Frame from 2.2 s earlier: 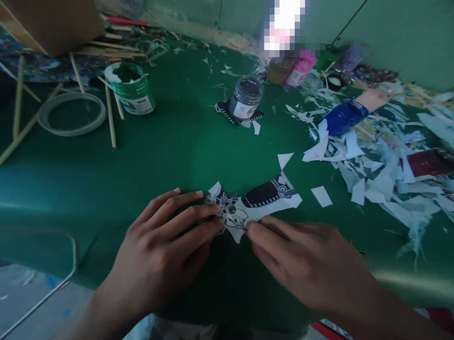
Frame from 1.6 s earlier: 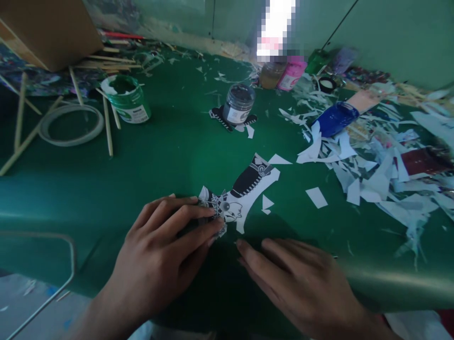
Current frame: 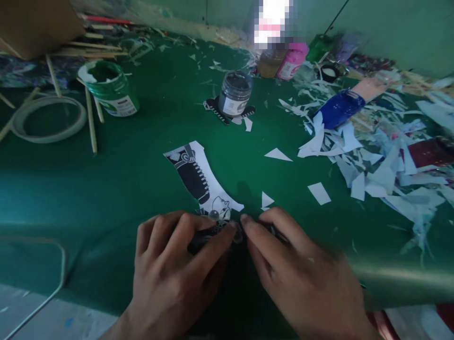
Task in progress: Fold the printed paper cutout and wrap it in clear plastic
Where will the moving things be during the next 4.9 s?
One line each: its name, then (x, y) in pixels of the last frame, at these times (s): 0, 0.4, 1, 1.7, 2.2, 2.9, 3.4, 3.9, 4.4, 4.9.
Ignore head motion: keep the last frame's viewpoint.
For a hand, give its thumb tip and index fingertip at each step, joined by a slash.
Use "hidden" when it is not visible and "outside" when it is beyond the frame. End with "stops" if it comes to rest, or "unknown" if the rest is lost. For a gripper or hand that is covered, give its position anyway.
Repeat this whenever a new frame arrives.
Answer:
black-and-white printed paper cutout: (208, 194) (208, 194) (215, 192) (218, 194) (208, 194) (196, 201) (200, 195) (200, 195) (231, 193) (231, 193)
left hand: (216, 239)/(231, 229) (219, 237)/(231, 228) (218, 242)/(231, 232) (217, 243)/(228, 235) (217, 241)/(231, 235) (226, 244)/(238, 232) (226, 243)/(239, 230) (225, 243)/(238, 230) (205, 230)/(232, 235) (206, 232)/(229, 233)
right hand: (262, 234)/(243, 222) (271, 238)/(246, 222) (260, 233)/(245, 222) (248, 247)/(237, 233) (269, 232)/(262, 227) (273, 240)/(256, 229) (274, 240)/(254, 229) (283, 244)/(254, 230) (263, 239)/(248, 232) (265, 242)/(242, 233)

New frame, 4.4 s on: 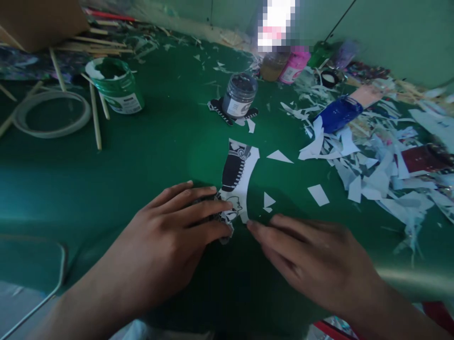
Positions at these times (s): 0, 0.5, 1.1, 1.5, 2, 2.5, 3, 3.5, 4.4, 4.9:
black-and-white printed paper cutout: (235, 192) (235, 192) (223, 189) (207, 187) (193, 199) (191, 205) (183, 210) (182, 209) (204, 193) (207, 192)
small green craft knife: hidden hidden hidden hidden (273, 224) hidden hidden hidden (260, 214) (263, 215)
left hand: (209, 228)/(236, 233) (210, 230)/(233, 232) (213, 231)/(233, 228) (216, 232)/(226, 222) (217, 238)/(231, 230) (223, 236)/(234, 225) (227, 239)/(236, 225) (228, 238)/(237, 225) (219, 238)/(234, 234) (218, 238)/(233, 236)
right hand: (266, 238)/(250, 231) (267, 240)/(245, 231) (279, 235)/(261, 226) (258, 240)/(240, 223) (270, 229)/(260, 220) (272, 241)/(259, 235) (271, 239)/(256, 233) (278, 237)/(262, 227) (252, 221)/(252, 211) (252, 222)/(252, 213)

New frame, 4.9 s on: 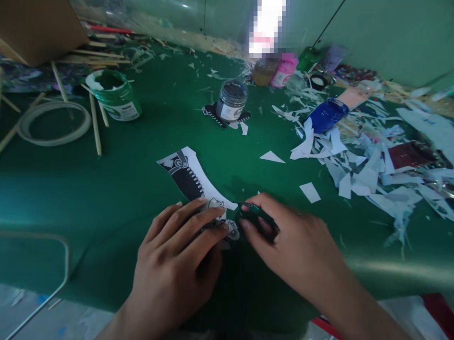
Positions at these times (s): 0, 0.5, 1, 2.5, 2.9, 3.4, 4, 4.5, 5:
black-and-white printed paper cutout: (203, 194) (203, 194) (206, 192) (199, 201) (195, 206) (217, 201) (226, 196) stops
small green craft knife: (257, 213) (255, 212) (256, 210) hidden hidden (246, 214) hidden hidden hidden
left hand: (214, 237)/(228, 234) (212, 237)/(228, 234) (211, 241)/(223, 236) (219, 244)/(229, 226) (224, 249)/(232, 229) (198, 234)/(224, 229) (205, 226)/(222, 221) (202, 223)/(221, 220) (207, 224)/(224, 216)
right hand: (246, 221)/(246, 212) (246, 220)/(245, 209) (264, 215)/(254, 213) (264, 232)/(242, 219) (261, 241)/(246, 223) (259, 221)/(248, 216) (250, 222)/(239, 225) (265, 219)/(252, 220) (250, 238)/(245, 228)

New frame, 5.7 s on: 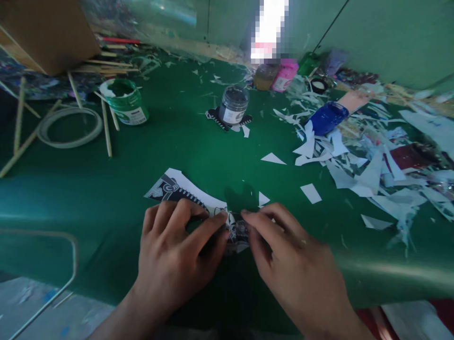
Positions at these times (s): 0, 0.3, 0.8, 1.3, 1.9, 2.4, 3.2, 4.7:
black-and-white printed paper cutout: (199, 203) (200, 201) (213, 203) (213, 203) (213, 203) (213, 202) (212, 204) (219, 203)
left hand: (216, 227)/(222, 217) (215, 228)/(224, 219) (208, 231)/(222, 227) (208, 231)/(219, 226) (208, 231)/(219, 228) (208, 230)/(219, 227) (208, 231)/(219, 227) (206, 232)/(223, 227)

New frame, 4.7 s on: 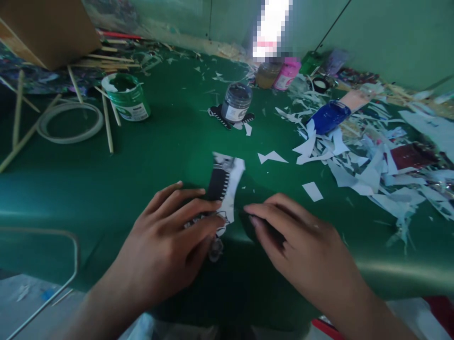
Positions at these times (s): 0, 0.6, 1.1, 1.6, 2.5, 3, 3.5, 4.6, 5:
black-and-white printed paper cutout: (222, 200) (213, 201) (212, 203) (212, 203) (212, 203) (213, 203) (212, 204) (235, 159) (253, 107)
small green craft knife: (254, 218) hidden hidden hidden hidden hidden hidden hidden (296, 105)
left hand: (210, 229)/(226, 224) (217, 235)/(225, 223) (218, 234)/(225, 225) (218, 234)/(224, 225) (217, 234)/(224, 224) (216, 234)/(224, 225) (216, 234)/(224, 225) (240, 187)/(222, 179) (253, 128)/(241, 137)
right hand: (257, 222)/(247, 215) (246, 221)/(237, 214) (255, 230)/(238, 214) (258, 232)/(239, 217) (260, 221)/(237, 213) (261, 222)/(237, 213) (265, 234)/(241, 218) (242, 170)/(244, 174) (278, 106)/(267, 117)

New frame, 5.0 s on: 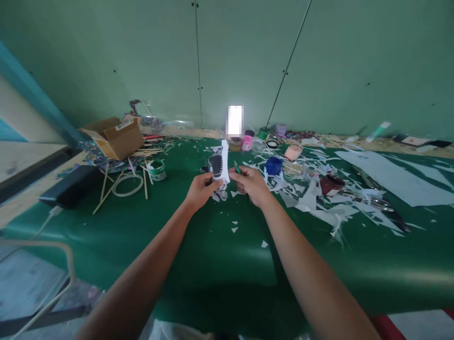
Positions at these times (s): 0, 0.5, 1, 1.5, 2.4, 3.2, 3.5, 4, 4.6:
black-and-white printed paper cutout: (221, 172) (218, 173) (216, 175) (215, 175) (218, 175) (212, 198) (212, 225) (212, 227) (211, 230)
small green craft knife: (238, 170) (231, 175) (231, 176) (232, 177) (236, 180) (226, 200) (237, 219) hidden hidden
left hand: (223, 181)/(219, 185) (223, 183)/(223, 184) (224, 185)/(220, 189) (226, 191)/(224, 190) (225, 186)/(221, 190) (207, 211)/(197, 191) (201, 224)/(209, 219) (197, 230)/(203, 230) (197, 230)/(203, 231)
right hand: (228, 172)/(229, 175) (224, 180)/(228, 183) (224, 182)/(225, 180) (225, 182)/(223, 182) (225, 179)/(227, 182) (216, 204)/(235, 213) (232, 225)/(227, 220) (227, 227)/(226, 228) (219, 225)/(222, 229)

